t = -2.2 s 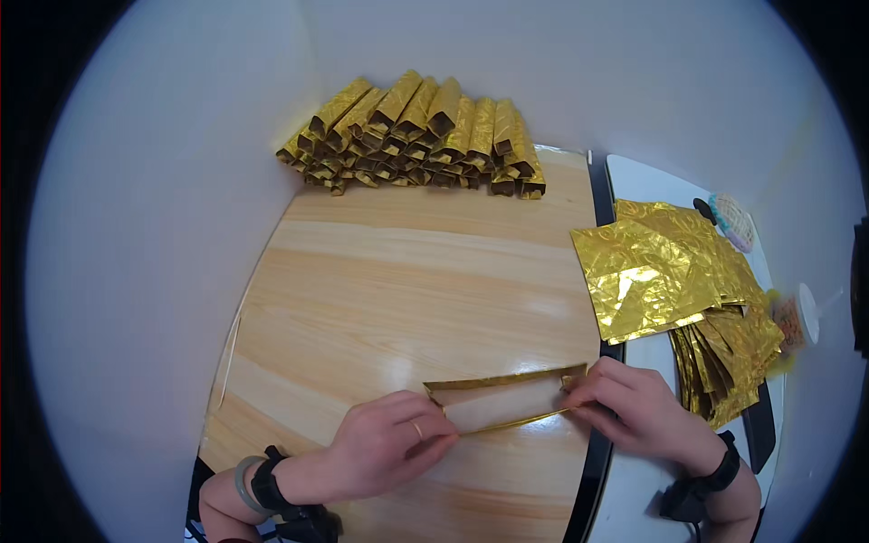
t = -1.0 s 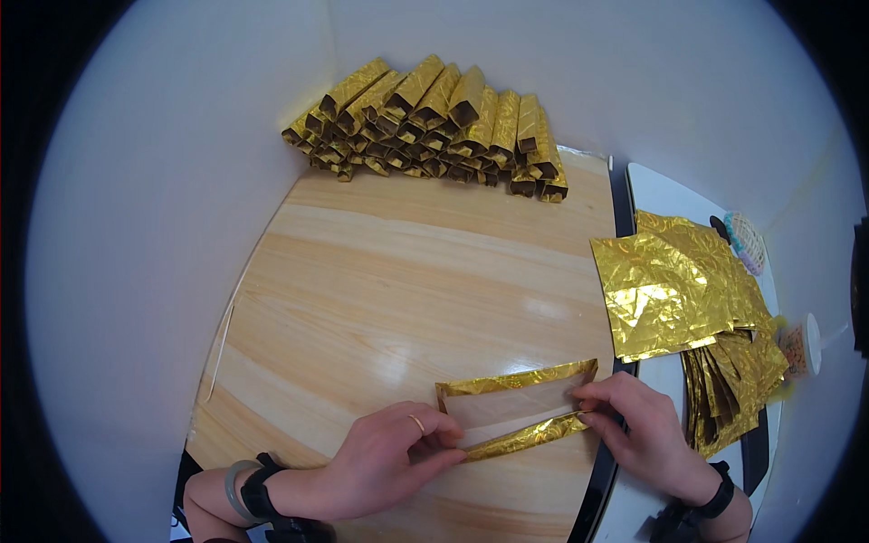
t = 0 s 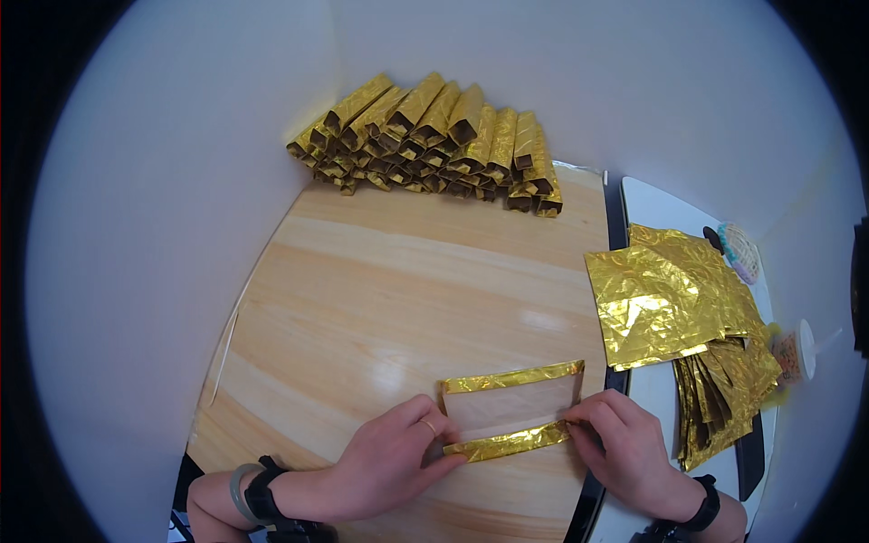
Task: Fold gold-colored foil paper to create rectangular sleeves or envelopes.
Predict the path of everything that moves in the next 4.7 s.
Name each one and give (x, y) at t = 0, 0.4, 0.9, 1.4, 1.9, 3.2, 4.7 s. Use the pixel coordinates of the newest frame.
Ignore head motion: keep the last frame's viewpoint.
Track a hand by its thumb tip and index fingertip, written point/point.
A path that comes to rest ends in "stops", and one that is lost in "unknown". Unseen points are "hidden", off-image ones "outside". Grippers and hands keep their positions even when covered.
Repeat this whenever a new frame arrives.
left hand: (459, 462)/(450, 440) (451, 449)/(449, 438) (456, 446)/(446, 440) (452, 445)/(445, 441) (452, 446)/(445, 439) (429, 482)/(472, 457) (439, 477)/(483, 448)
right hand: (576, 430)/(571, 415) (577, 428)/(578, 413) (573, 426)/(581, 410) (576, 424)/(581, 415) (573, 427)/(578, 418) (538, 533)/(532, 436) (548, 509)/(560, 439)

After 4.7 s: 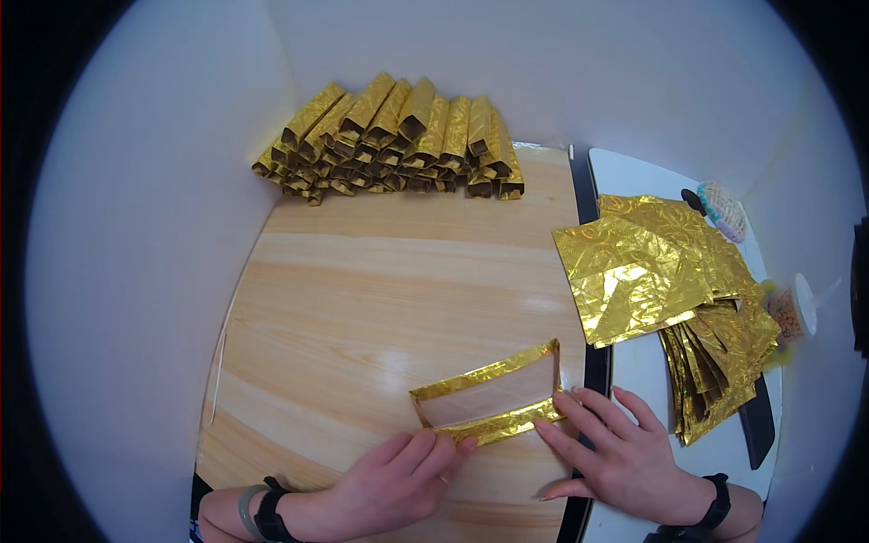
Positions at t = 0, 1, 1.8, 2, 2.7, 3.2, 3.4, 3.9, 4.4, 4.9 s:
folded gold foil sheet: (490, 398) (491, 398) (492, 396) (492, 410) (507, 409) (484, 442) (486, 445) stops
left hand: (430, 472)/(470, 439) (430, 471)/(458, 424) (415, 480)/(430, 438) (411, 467)/(420, 428) (488, 447)/(483, 368) (448, 439)/(519, 412) (447, 440)/(493, 425) (435, 464)/(431, 455) (431, 494)/(426, 478) (448, 508)/(440, 495)
right hand: (546, 496)/(549, 424) (530, 499)/(544, 420) (548, 486)/(568, 411) (552, 498)/(556, 439) (538, 525)/(507, 514) (566, 440)/(547, 435) (568, 446)/(545, 443) (556, 434)/(554, 407) (566, 443)/(569, 431) (557, 439)/(561, 425)

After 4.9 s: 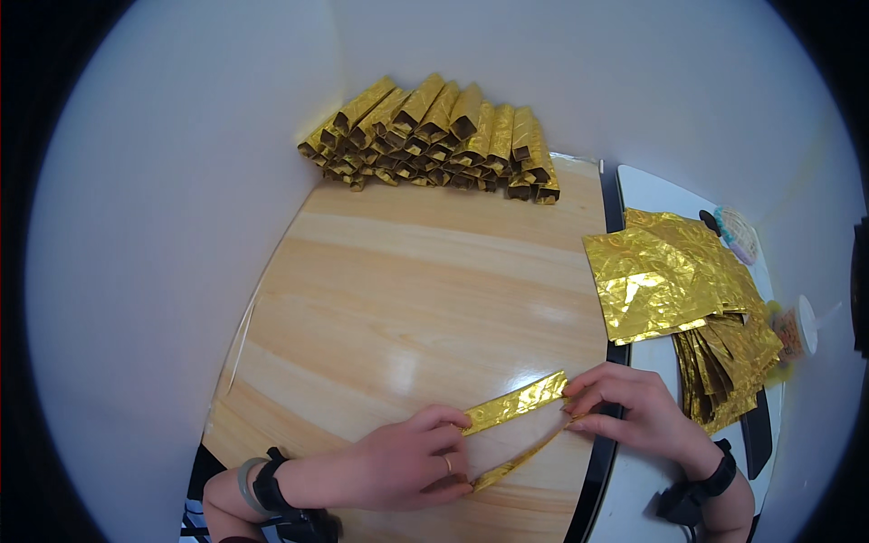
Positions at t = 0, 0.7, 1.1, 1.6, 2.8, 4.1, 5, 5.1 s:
left hand: (464, 492)/(459, 477) (453, 455)/(458, 444) (457, 457)/(464, 446) (451, 457)/(479, 438) (457, 456)/(474, 440) (462, 451)/(481, 436) (465, 466)/(468, 440) (464, 465)/(468, 441)
right hand: (574, 429)/(578, 415) (566, 407)/(576, 401) (565, 407)/(578, 400) (566, 412)/(578, 397) (526, 514)/(525, 428) (540, 518)/(527, 425) (558, 421)/(550, 395) (559, 421)/(552, 394)

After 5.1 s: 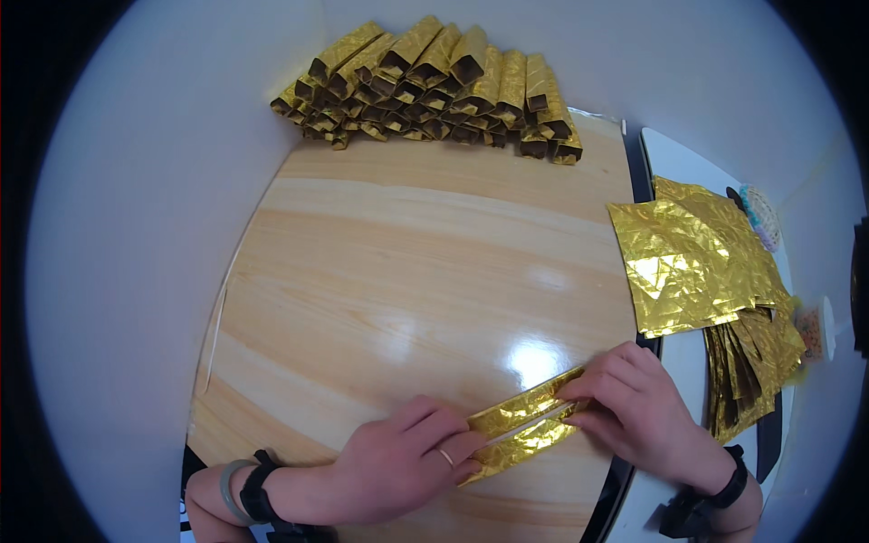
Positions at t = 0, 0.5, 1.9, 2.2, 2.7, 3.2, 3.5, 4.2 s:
folded gold foil sheet: (521, 424) (520, 427) (512, 418) (513, 412) (504, 417) stops
left hand: (468, 469)/(472, 445) (459, 473)/(470, 441) (439, 459)/(493, 449) (448, 480)/(490, 451) (423, 494)/(458, 464) (416, 479)/(463, 463) (408, 482)/(458, 462) (410, 477)/(443, 449)
right hand: (576, 421)/(571, 394) (581, 405)/(587, 393) (549, 516)/(545, 401) (547, 517)/(534, 407) (545, 505)/(552, 391) (537, 504)/(544, 396) (533, 500)/(540, 395) (516, 505)/(531, 396)

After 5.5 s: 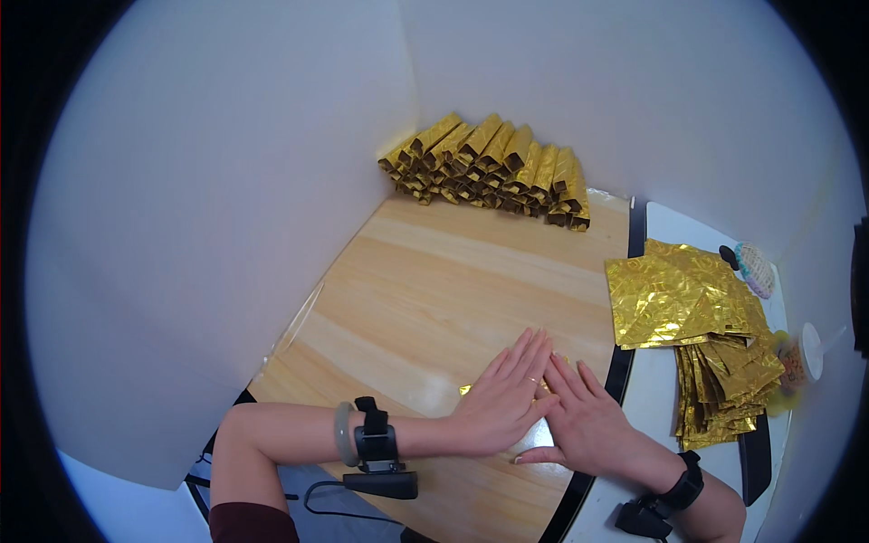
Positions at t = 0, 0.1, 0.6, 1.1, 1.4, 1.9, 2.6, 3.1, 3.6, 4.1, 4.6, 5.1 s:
folded gold foil sheet: (523, 391) (529, 393) (532, 384) (532, 393) (526, 396) (518, 390) (528, 384) (528, 401) (527, 410) (522, 407) (523, 392) (520, 394)
left hand: (552, 399)/(544, 337) (543, 403)/(535, 343) (520, 406)/(514, 348) (522, 416)/(523, 357) (502, 435)/(511, 397) (485, 411)/(493, 394) (484, 397)/(484, 379) (477, 414)/(481, 406) (479, 438)/(522, 419) (493, 440)/(529, 420) (486, 399)/(501, 386) (486, 404)/(493, 402)
right hand: (517, 460)/(539, 375) (521, 455)/(543, 368) (550, 439)/(567, 351) (572, 417)/(550, 398) (565, 417)/(549, 398) (560, 398)/(545, 382) (574, 388)/(572, 373) (567, 412)/(568, 388) (570, 404)/(566, 391) (565, 415)/(564, 401) (571, 415)/(556, 395) (569, 422)/(538, 398)

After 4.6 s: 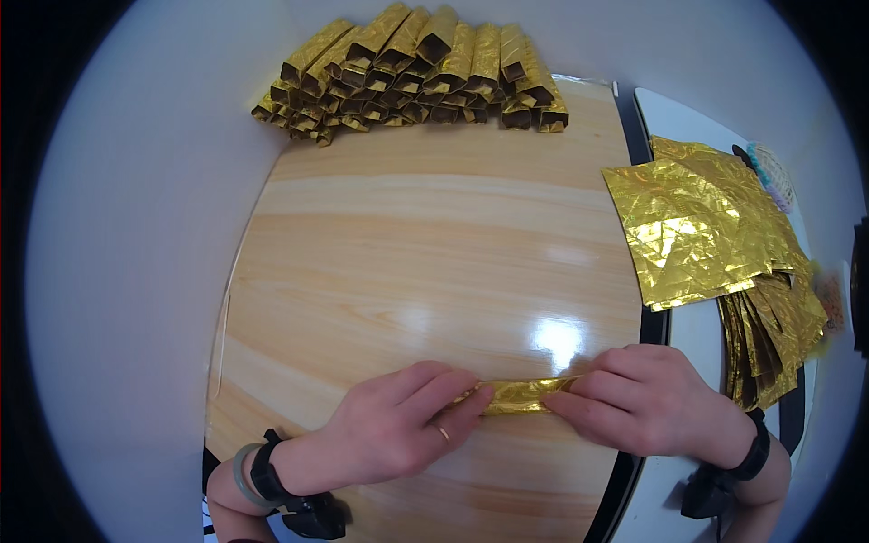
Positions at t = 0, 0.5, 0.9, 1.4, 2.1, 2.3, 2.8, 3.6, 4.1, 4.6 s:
folded gold foil sheet: (516, 396) (512, 398) (513, 399) (515, 380) (517, 381) (518, 381) (515, 382) (523, 368) (510, 357) (524, 354)
left hand: (466, 410)/(483, 397) (468, 417)/(477, 419) (484, 418)/(462, 432) (489, 402)/(495, 380) (457, 422)/(506, 390) (453, 423)/(498, 390) (453, 423)/(497, 393) (455, 419)/(479, 376) (555, 446)/(567, 344) (471, 454)/(473, 362)
right hand: (589, 415)/(565, 397) (587, 424)/(540, 404) (583, 429)/(538, 406) (583, 405)/(537, 386) (576, 495)/(563, 370) (593, 480)/(589, 350) (530, 503)/(530, 368) (574, 460)/(579, 342) (577, 447)/(575, 340) (569, 429)/(575, 322)

